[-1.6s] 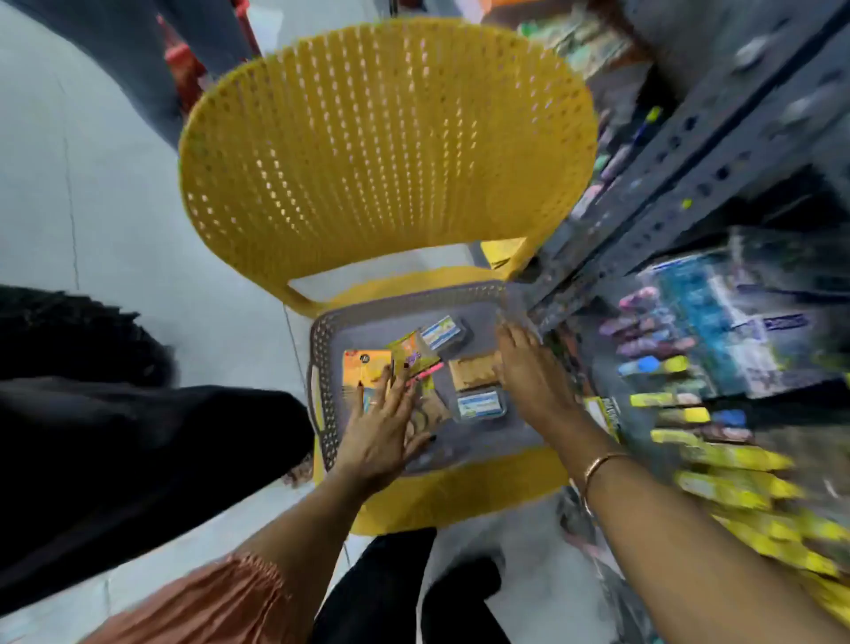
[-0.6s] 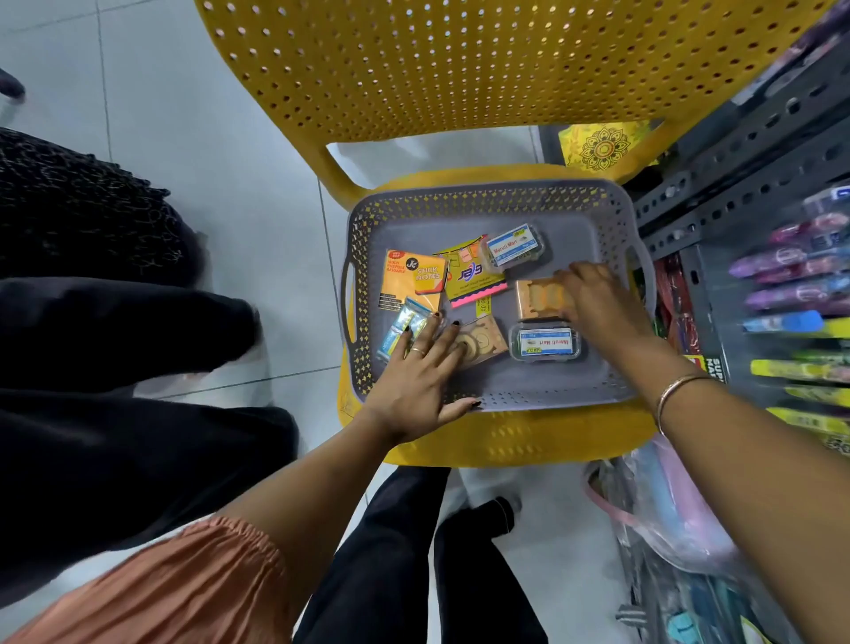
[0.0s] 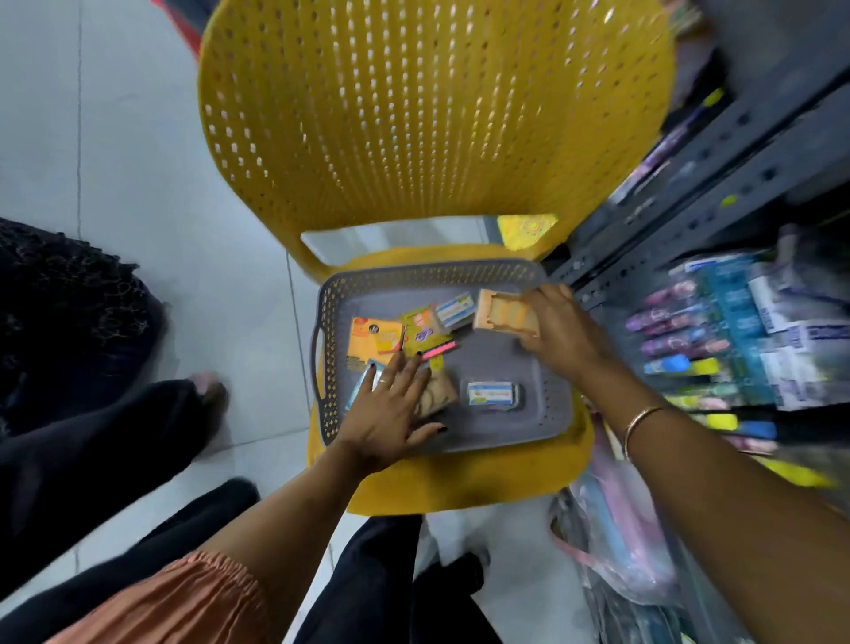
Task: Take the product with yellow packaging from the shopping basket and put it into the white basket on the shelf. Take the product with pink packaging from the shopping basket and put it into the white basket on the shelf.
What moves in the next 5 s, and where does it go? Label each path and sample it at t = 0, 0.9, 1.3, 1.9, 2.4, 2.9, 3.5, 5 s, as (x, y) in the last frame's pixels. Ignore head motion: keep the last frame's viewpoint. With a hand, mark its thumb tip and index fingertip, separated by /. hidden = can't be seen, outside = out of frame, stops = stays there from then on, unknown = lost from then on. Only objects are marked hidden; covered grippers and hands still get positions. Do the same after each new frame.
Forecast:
yellow-orange pack of biscuit-shaped erasers: (506, 313) hidden hidden outside hidden hidden hidden hidden
pinkish-tan pack of biscuit-shaped erasers: (437, 394) (437, 394) (437, 394) (437, 394) (437, 394) (437, 394) (422, 399) (689, 139)
left hand: (446, 418)/(426, 364) outside outside outside outside (588, 319)/(554, 254) (411, 462)/(391, 415) (558, 252)/(539, 139)

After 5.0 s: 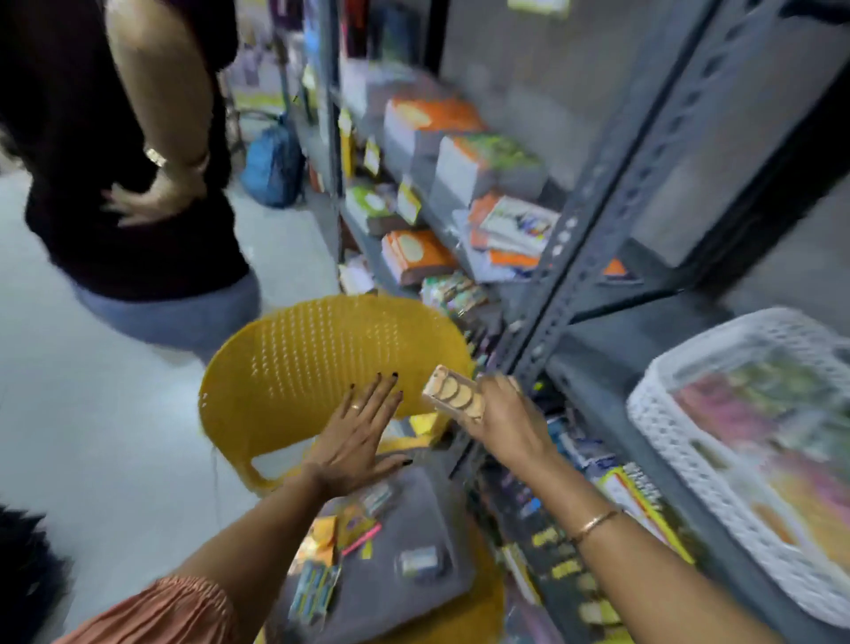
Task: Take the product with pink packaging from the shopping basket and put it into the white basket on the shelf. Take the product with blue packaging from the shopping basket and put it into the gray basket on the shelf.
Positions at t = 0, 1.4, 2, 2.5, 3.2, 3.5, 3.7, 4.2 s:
pinkish-tan pack of biscuit-shaped erasers: (454, 394) (693, 413) stops
small clear box with blue label: (421, 562) (421, 562) (421, 562) (421, 562) (415, 564) (414, 563) (415, 552) (523, 494)
left hand: (413, 453)/(397, 394) (620, 431)/(619, 366) (614, 431)/(621, 363) (461, 518)/(449, 474) outside/(380, 607) outside/(382, 596) outside/(377, 592) (470, 606)/(440, 538)
right hand: (460, 416)/(478, 394) (691, 437)/(714, 396) (715, 391)/(742, 351) (508, 498)/(507, 490) (430, 569)/(421, 545) (425, 572)/(422, 546) (424, 562)/(427, 537) (524, 510)/(535, 474)

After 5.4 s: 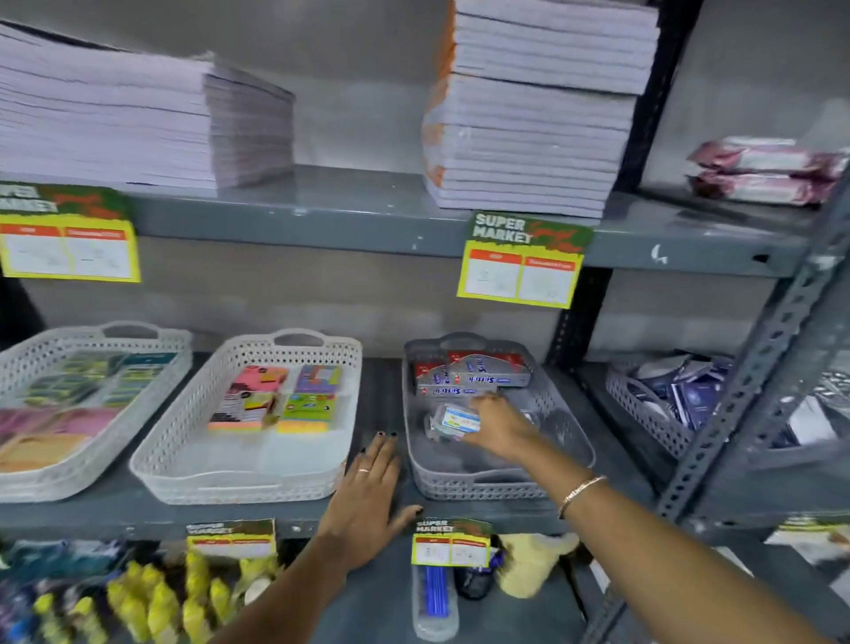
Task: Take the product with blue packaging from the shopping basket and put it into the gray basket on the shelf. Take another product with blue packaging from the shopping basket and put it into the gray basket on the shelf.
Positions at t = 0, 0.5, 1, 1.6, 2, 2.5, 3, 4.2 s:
small clear box with blue label: (457, 420) (463, 452) (456, 460) stops
left hand: (420, 502)/(392, 478) (426, 513)/(407, 456) (429, 513)/(408, 454) (425, 514)/(409, 454) (407, 524)/(394, 468) (103, 566)/(85, 506) outside outside
right hand: (458, 438)/(472, 414) (469, 467)/(466, 440) (465, 471)/(459, 445) (465, 470)/(457, 445) (416, 416)/(419, 388) (113, 411)/(118, 390) outside outside

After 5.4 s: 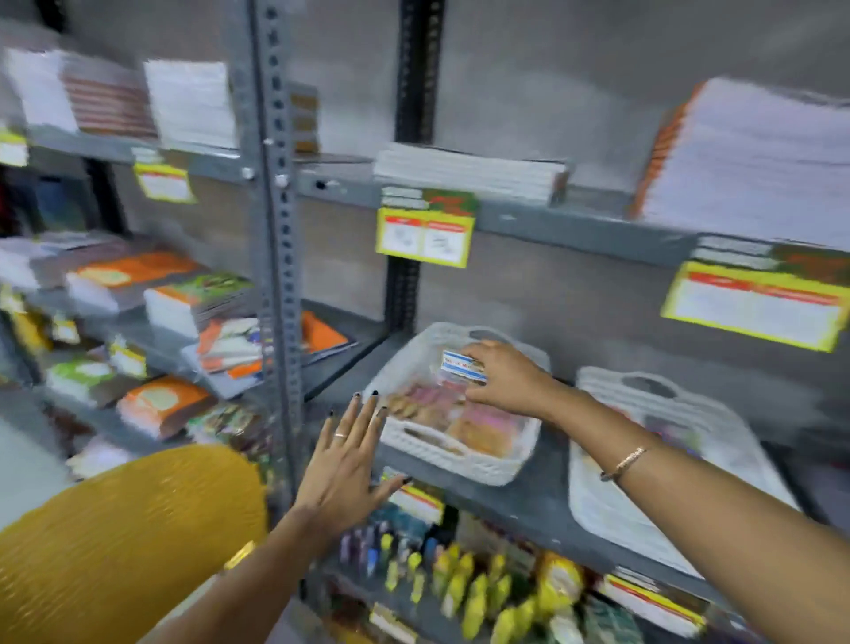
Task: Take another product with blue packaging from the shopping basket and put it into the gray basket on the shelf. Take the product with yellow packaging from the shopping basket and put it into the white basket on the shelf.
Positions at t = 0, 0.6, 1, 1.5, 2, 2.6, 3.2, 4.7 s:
small clear box with blue label: (464, 367) outside outside outside outside outside outside outside
left hand: (408, 462)/(379, 414) outside/(814, 534) outside/(816, 626) outside/(814, 601) outside/(842, 583) outside/(847, 580) outside/(841, 627) outside
right hand: (455, 390)/(459, 360) outside outside outside outside outside outside outside

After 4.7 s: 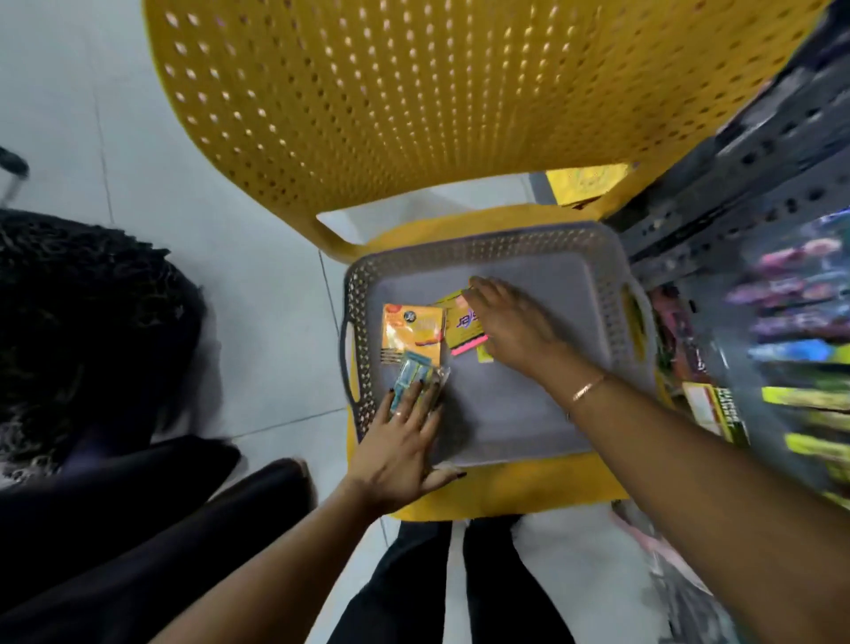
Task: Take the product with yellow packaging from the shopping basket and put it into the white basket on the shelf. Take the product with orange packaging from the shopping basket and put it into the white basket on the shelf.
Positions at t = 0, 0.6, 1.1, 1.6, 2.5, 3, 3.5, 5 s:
yellow sticky-note pack with pink edge: (462, 323) (476, 321) (555, 256) hidden hidden hidden hidden hidden
left hand: (460, 462)/(432, 413) (460, 462)/(434, 403) (474, 455)/(450, 377) (841, 346)/(739, 155) unknown
right hand: (492, 333)/(466, 284) (494, 355)/(495, 297) (563, 312)/(591, 228) unknown

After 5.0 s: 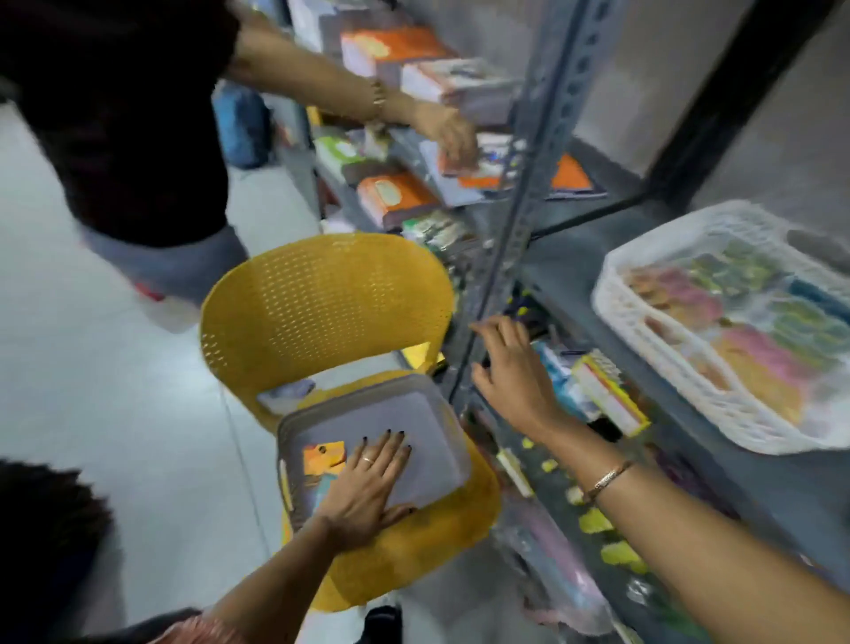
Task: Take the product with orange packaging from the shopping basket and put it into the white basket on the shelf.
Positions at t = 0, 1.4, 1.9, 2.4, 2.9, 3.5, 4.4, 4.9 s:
orange sticky-note pack: (324, 459) (324, 459) (322, 459) (356, 407) (632, 280) outside outside outside
left hand: (410, 501)/(393, 459) (343, 540)/(327, 517) (343, 541)/(326, 517) (358, 524)/(341, 490) (572, 438)/(548, 377) outside (836, 580)/(785, 505) (821, 584)/(782, 503)
right hand: (466, 376)/(462, 340) (337, 476)/(321, 447) (332, 478)/(325, 431) (365, 427)/(370, 386) (623, 324)/(645, 263) outside outside outside

